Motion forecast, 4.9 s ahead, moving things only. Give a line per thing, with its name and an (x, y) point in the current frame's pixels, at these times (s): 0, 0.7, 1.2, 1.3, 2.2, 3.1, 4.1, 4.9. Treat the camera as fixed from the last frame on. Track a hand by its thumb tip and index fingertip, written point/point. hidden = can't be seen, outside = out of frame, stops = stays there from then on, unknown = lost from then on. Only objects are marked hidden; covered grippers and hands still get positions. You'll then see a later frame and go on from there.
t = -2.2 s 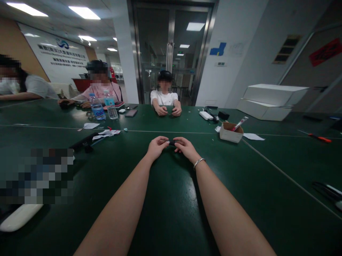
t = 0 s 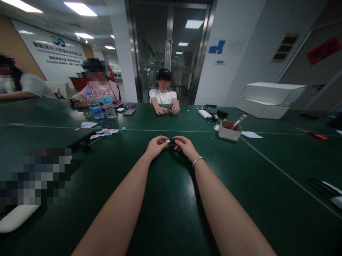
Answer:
left hand: (169, 143)/(168, 140) (168, 143)/(168, 140) (165, 137)/(164, 138) stops

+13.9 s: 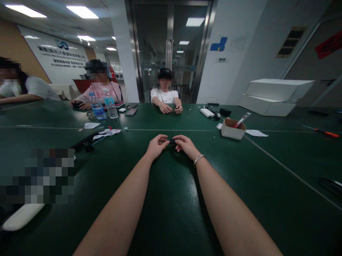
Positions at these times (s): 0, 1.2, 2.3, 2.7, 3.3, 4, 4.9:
left hand: (169, 143)/(168, 138) (169, 142)/(168, 136) (166, 136)/(165, 145) (163, 135)/(163, 144) (168, 138)/(167, 146) (170, 138)/(168, 140) (169, 138)/(167, 146)

